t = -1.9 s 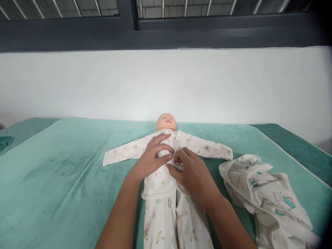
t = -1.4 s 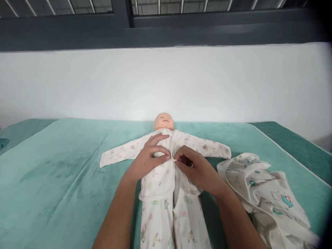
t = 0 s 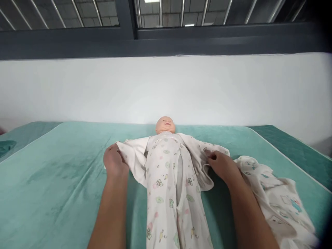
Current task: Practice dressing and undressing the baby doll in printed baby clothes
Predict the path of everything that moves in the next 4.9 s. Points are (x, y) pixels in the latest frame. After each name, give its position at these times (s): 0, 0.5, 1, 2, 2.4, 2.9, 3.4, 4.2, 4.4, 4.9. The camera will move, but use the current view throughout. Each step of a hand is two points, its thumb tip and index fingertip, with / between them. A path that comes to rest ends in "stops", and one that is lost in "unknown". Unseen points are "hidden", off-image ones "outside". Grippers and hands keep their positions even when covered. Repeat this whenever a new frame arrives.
baby doll with white cloth body: (168, 156) (168, 156) (168, 156) (181, 159) (173, 159) (171, 158) (174, 155) (157, 155) (164, 157) (161, 161)
pastel animal-print baby shirt: (139, 156) (127, 165) (139, 169) (147, 167) (142, 174) (143, 174) (134, 166) (199, 165) (205, 171) (205, 171)
left hand: (121, 144)/(119, 144) (149, 144)/(152, 139) (136, 148)/(138, 146) (126, 152)/(129, 145) (140, 152)/(140, 140) (144, 148)/(142, 140) (192, 148)/(192, 148) (176, 139)/(180, 135) (186, 145)/(186, 142) (156, 148)/(153, 143)
right hand: (211, 158)/(211, 161) (185, 147)/(179, 139) (182, 143)/(179, 136) (156, 141)/(160, 137) (142, 150)/(143, 143) (192, 145)/(192, 137) (202, 143)/(200, 140) (214, 147)/(213, 139) (222, 141)/(224, 137) (173, 151)/(172, 144)

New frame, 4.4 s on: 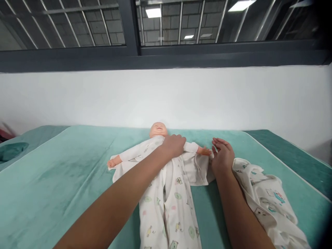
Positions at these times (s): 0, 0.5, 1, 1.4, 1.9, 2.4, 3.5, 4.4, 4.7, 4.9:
baby doll with white cloth body: (163, 158) (160, 160) (160, 160) (160, 160) (160, 160) (160, 160) (160, 160) (160, 171) (154, 159) (135, 155)
pastel animal-print baby pants: (168, 204) (165, 198) (167, 221) (170, 236) (173, 246) (172, 242) outside (105, 232) stops
left hand: (182, 147)/(183, 144) (155, 149)/(152, 144) (155, 158)/(151, 168) (148, 206)/(145, 191) (154, 238)/(151, 212) outside/(156, 243) unknown
right hand: (216, 144)/(218, 140) (170, 151)/(169, 145) (177, 156)/(187, 166) (182, 212)/(180, 188) outside/(186, 222) outside unknown

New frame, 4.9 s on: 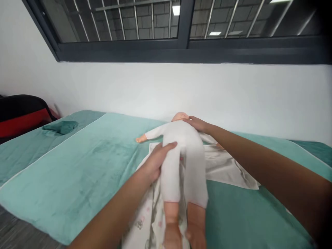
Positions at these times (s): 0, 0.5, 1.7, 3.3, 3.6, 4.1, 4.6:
baby doll with white cloth body: (183, 141) (130, 138) (136, 138) stops
pastel animal-print baby shirt: (224, 168) (224, 168) (204, 192) hidden hidden hidden hidden
pastel animal-print baby pants: (148, 211) (148, 211) outside hidden hidden hidden hidden
teal-print baby shirt: outside outside outside (310, 190) (323, 206) outside (221, 201)
left hand: (177, 144)/(178, 144) (118, 142)/(117, 142) (244, 245)/(219, 212) unknown
right hand: (182, 119)/(183, 123) (148, 124)/(152, 119) outside/(201, 217) outside outside unknown

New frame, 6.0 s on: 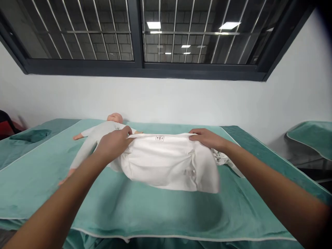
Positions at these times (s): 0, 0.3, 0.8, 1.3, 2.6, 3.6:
baby doll with white cloth body: (102, 132) (102, 132) (102, 132) (102, 132) (107, 142) (158, 160)
teal-print baby shirt: (169, 163) (163, 167) (173, 161) (166, 159) stops
left hand: (133, 137)/(130, 137) (148, 148)/(150, 146) (154, 150)/(150, 140) (158, 158)/(157, 153) (93, 149)/(100, 144) (152, 164)/(153, 157)
right hand: (191, 138)/(189, 140) (173, 146)/(169, 142) (165, 147)/(169, 139) (163, 161)/(160, 155) (114, 127)/(119, 128) (141, 143)/(143, 139)

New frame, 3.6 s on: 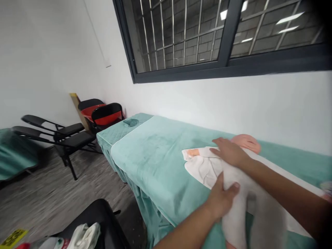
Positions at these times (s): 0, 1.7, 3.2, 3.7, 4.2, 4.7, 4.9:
baby doll with white cloth body: (248, 181) hidden (241, 168) (236, 170) (236, 168) (234, 166) (237, 168)
teal-print baby shirt: (207, 168) (238, 168) (213, 160) (232, 164) (212, 160) (216, 159) (222, 151)
left hand: (242, 184)/(234, 172) (245, 150)/(244, 145) (219, 133)/(220, 137) (231, 149)/(231, 153) (184, 145)/(187, 141) (199, 149)/(199, 142) (252, 155)/(244, 146)

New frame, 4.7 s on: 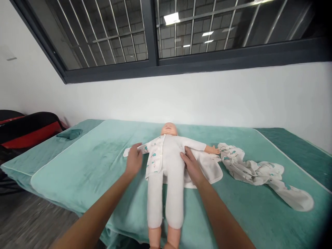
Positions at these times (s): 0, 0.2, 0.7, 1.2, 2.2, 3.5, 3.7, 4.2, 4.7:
baby doll with white cloth body: (169, 158) (169, 159) (162, 155) (158, 153) stops
teal-print baby shirt: (155, 156) (154, 149) (154, 149) (195, 160) (168, 155) (170, 145) stops
teal-print baby pants: (262, 173) (262, 173) (262, 173) (262, 173) (262, 173) (244, 169) (232, 164) (137, 185) hidden
left hand: (141, 151)/(142, 144) (173, 146)/(171, 138) (188, 143)/(194, 139) (181, 142)/(186, 140) (160, 136)/(161, 135) (157, 148)/(156, 146) (164, 151)/(165, 145) (165, 140)/(162, 131) (126, 120)/(127, 111)
right hand: (181, 154)/(183, 146) (182, 154)/(182, 146) (188, 159)/(186, 151) (215, 142)/(219, 147) (179, 165)/(176, 162) (227, 154)/(228, 146) (218, 150)/(216, 147) (166, 134)/(177, 135) (144, 112)/(170, 124)

